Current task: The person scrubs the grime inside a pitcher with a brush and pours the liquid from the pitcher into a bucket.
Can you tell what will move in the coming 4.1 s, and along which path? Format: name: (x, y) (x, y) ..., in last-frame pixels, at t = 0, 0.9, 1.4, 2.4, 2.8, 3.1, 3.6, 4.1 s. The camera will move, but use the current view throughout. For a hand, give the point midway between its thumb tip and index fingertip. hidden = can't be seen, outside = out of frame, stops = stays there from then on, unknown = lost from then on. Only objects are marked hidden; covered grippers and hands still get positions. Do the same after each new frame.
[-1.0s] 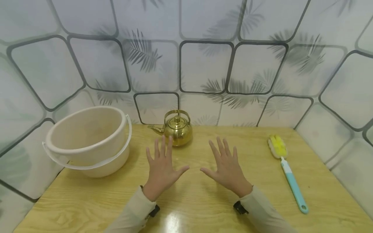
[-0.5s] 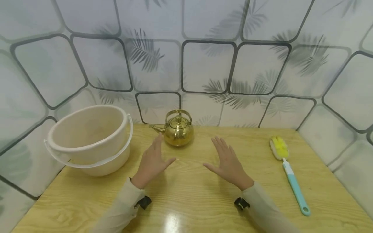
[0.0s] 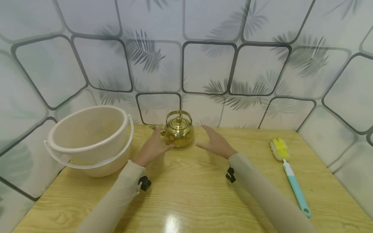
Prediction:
gold metal kettle: (179, 134) (180, 133) (179, 133) (180, 132) (182, 133) (186, 140) (192, 154) (195, 164)
gold kettle lid: (179, 122) (179, 122) (179, 122) (180, 121) (182, 122) (186, 128) (192, 143) (196, 153)
left hand: (168, 134) (174, 127) (172, 126) (172, 125) (174, 126) (179, 132) (186, 147) (187, 156)
right hand: (199, 134) (186, 128) (187, 124) (187, 123) (189, 124) (194, 130) (201, 145) (204, 155)

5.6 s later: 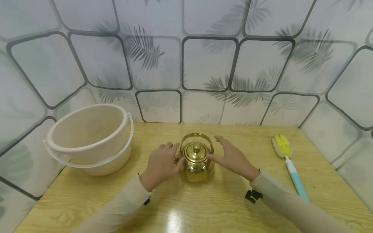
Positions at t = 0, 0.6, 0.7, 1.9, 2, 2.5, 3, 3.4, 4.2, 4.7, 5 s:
gold kettle lid: (196, 151) (196, 151) (196, 151) (195, 152) (195, 152) (195, 151) (196, 147) (200, 143) (215, 134) (223, 133) (225, 135)
right hand: (210, 146) (197, 144) (195, 145) (193, 148) (192, 148) (193, 147) (195, 143) (199, 138) (214, 129) (222, 129) (224, 132)

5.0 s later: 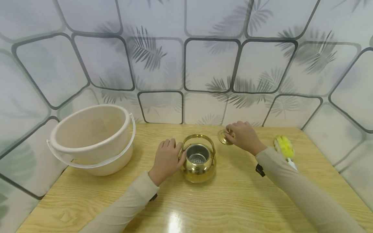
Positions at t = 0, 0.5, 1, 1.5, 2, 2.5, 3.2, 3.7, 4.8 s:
gold kettle lid: (227, 137) (228, 141) (227, 144) stops
right hand: (226, 133) (228, 138) (227, 141) (228, 143) (228, 142) (227, 140) (213, 144) (196, 162) (197, 168)

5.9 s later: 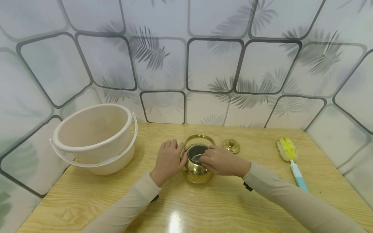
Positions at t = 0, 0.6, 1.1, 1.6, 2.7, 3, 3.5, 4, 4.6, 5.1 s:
metal strainer cup: (198, 154) (198, 152) (200, 147) (210, 136) (239, 126) (245, 129) (247, 133) (246, 136) stops
right hand: (201, 163) (202, 161) (203, 156) (213, 145) (239, 132) (243, 133) (246, 136) (247, 138) (247, 142) (246, 142)

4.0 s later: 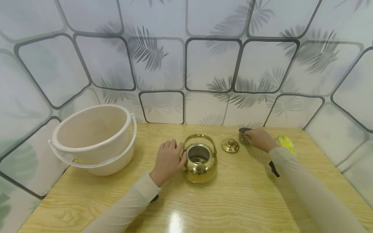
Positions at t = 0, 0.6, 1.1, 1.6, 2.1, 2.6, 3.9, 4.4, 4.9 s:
yellow sponge brush with blue handle: (287, 145) (287, 145) (287, 145) (287, 145) (287, 145) (287, 145) (287, 145) (296, 174) (302, 171)
right hand: (246, 138) (246, 141) (245, 141) (245, 140) (249, 140) (260, 143) (290, 167) (294, 170) (300, 172)

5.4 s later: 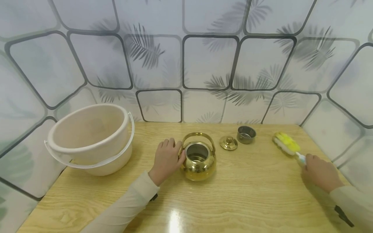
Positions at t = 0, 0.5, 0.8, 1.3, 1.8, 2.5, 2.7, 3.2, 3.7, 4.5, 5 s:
yellow sponge brush with blue handle: (309, 163) (311, 161) (314, 157) (319, 145) (310, 137) (269, 137) (258, 139) (244, 140) (236, 136) (218, 132) (211, 134)
right hand: (307, 166) (310, 164) (311, 159) (317, 146) (307, 136) (268, 137) (256, 139) (241, 139) (236, 137) (220, 135) (209, 139)

